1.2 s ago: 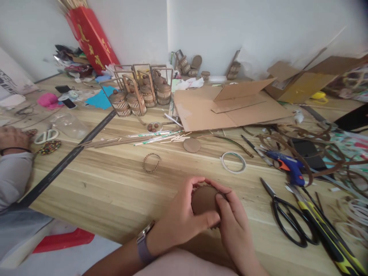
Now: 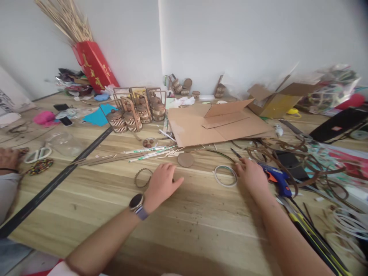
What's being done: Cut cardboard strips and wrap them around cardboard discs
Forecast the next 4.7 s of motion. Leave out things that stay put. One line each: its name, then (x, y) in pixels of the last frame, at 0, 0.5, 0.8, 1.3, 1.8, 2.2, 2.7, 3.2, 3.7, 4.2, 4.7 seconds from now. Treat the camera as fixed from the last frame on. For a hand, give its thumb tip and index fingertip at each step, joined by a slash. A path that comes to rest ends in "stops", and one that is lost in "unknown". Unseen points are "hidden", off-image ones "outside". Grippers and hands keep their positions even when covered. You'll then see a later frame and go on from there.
flat cardboard disc with white label: (186, 160) (187, 161) (185, 163) (220, 213) (218, 215) (217, 213) (214, 209) (209, 211) (212, 212) (213, 212) (219, 213)
long corrugated cardboard strip: (222, 154) (228, 167) (229, 193) (224, 224) (222, 221) (222, 221) (211, 210) (197, 209) (197, 205) (209, 202) (222, 205)
left hand: (181, 177)/(177, 170) (190, 166)/(183, 156) (184, 166)/(183, 161) (214, 213)/(219, 214) (212, 215)/(220, 216) (212, 213)/(216, 215) (214, 211)/(218, 211) (193, 209)/(196, 204) (191, 199)/(201, 198) (208, 203)/(210, 207) (217, 208)/(219, 211)
right hand: (237, 164)/(236, 162) (252, 184)/(247, 181) (263, 218)/(256, 211) (258, 239)/(250, 236) (253, 235)/(245, 233) (260, 238)/(256, 231) (218, 209)/(213, 198) (214, 205)/(211, 205) (218, 209)/(215, 203) (221, 209)/(215, 204) (224, 207)/(225, 199)

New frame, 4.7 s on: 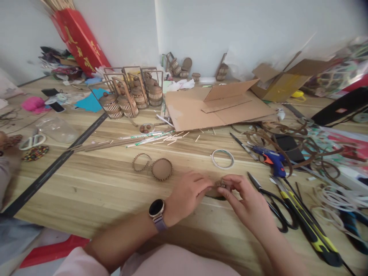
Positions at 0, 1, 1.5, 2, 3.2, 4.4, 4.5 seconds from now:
flat cardboard disc with white label: (215, 192) hidden hidden hidden (191, 180) hidden hidden
long corrugated cardboard strip: (219, 185) (216, 192) (214, 188) (207, 182) (165, 201) (195, 162) (192, 161)
black scissors: (270, 199) (270, 199) (265, 197) (260, 213) (240, 228) (228, 197) (223, 196)
small corrugated cardboard piece: hidden hidden hidden hidden (242, 203) (217, 168) (217, 168)
left hand: (213, 188)/(215, 190) (209, 176)/(213, 167) (214, 189)/(213, 196) (207, 183)/(207, 189) (226, 211)/(228, 215) (204, 186)/(205, 179) (204, 186)/(206, 176)
right hand: (220, 187)/(221, 180) (229, 190)/(228, 180) (252, 201)/(253, 191) (258, 217)/(257, 203) (223, 225)/(225, 215) (212, 186)/(221, 183) (207, 186)/(214, 184)

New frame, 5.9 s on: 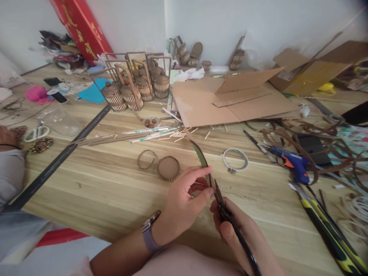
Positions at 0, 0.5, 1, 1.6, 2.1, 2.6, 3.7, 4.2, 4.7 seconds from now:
long corrugated cardboard strip: (201, 156) (201, 155) (203, 156) (208, 162) (202, 163) (202, 161) (200, 155) (202, 157) (192, 163)
black scissors: (229, 219) (228, 218) (229, 218) (230, 217) (228, 221) (226, 219) (225, 223) (233, 218) (266, 205)
left hand: (210, 190)/(213, 170) (211, 191)/(215, 169) (213, 194)/(215, 167) (219, 197)/(208, 166) (206, 174)/(201, 192) (208, 180)/(203, 196) (208, 184)/(203, 201) (210, 184)/(206, 201) (224, 192)/(215, 204)
right hand: (223, 224)/(211, 216) (223, 222)/(214, 221) (222, 223)/(214, 219) (221, 222)/(216, 222) (221, 228)/(213, 221) (222, 229)/(210, 218) (222, 231)/(209, 222) (221, 215)/(218, 217) (257, 209)/(256, 188)

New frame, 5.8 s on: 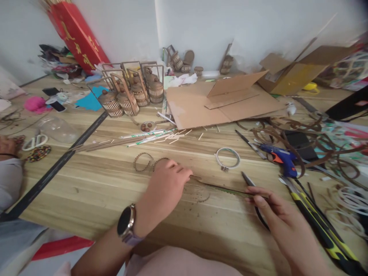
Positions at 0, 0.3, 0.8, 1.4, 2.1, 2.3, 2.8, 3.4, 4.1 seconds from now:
flat cardboard disc with white label: (208, 183) (213, 185) (213, 183) (209, 182) (206, 181) (207, 181) (209, 182) (211, 181) (201, 202)
long corrugated cardboard strip: (212, 186) (221, 190) (219, 190) (207, 178) (192, 176) (198, 175) (208, 177) (208, 174) (201, 161)
left hand: (187, 178)/(193, 182) (207, 183)/(212, 184) (207, 182)/(213, 182) (204, 180)/(205, 186) (187, 173)/(190, 172) (199, 178)/(200, 176) (206, 178)/(208, 180) (204, 176)/(207, 171) (208, 181)/(203, 182)
right hand: (251, 195)/(246, 190) (249, 196)/(242, 190) (245, 197)/(239, 192) (215, 179)/(213, 182) (217, 180)/(216, 184) (217, 181)/(215, 185) (218, 181)/(214, 184) (221, 185)/(217, 183) (263, 205)/(265, 199)

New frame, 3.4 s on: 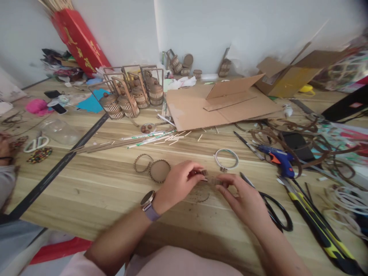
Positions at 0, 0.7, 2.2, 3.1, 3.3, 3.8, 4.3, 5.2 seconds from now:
flat cardboard disc with white label: (209, 181) (199, 201) stops
long corrugated cardboard strip: (207, 174) (200, 162) (197, 163) (194, 164) (190, 162) (193, 162) stops
black scissors: (266, 202) (260, 201) (235, 203) (220, 198) (219, 213) (217, 213) (216, 214) (221, 213)
left hand: (203, 176)/(206, 172) (206, 181)/(202, 182) (206, 195)/(219, 191) (204, 187)/(206, 184) (201, 182)/(201, 175) (202, 185)/(205, 173) (203, 187)/(207, 172) (205, 185)/(207, 171)
right hand: (220, 186)/(216, 183) (261, 206)/(264, 199) (217, 201)/(223, 190) (208, 198)/(216, 190) (209, 220)/(208, 203) (211, 219)/(202, 210) (219, 223)/(203, 213) (210, 215)/(210, 214)

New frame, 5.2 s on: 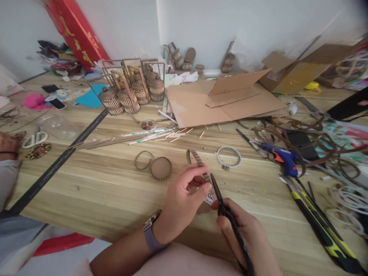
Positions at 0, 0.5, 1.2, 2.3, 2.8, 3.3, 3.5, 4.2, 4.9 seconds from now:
flat cardboard disc with white label: (205, 200) (205, 200) (277, 189) (199, 190) stops
long corrugated cardboard strip: (197, 158) (177, 148) (176, 158) (293, 210) (233, 206) (232, 190) (226, 215) (220, 205) (222, 189)
black scissors: (227, 214) (253, 193) (271, 207) stops
left hand: (208, 184)/(210, 169) (188, 174)/(187, 154) (182, 182)/(183, 158) (200, 191)/(198, 172) (197, 218)/(193, 220) (196, 187)/(194, 191) (197, 210)/(194, 213) (193, 212)/(197, 205) (214, 204)/(217, 197)
right hand: (213, 214)/(212, 212) (243, 204)/(240, 191) (268, 184)/(275, 182) (270, 202)/(275, 201) (214, 209)/(216, 211) (230, 191)/(233, 190) (231, 207)/(234, 208) (248, 209)/(249, 209) (243, 176)/(239, 174)

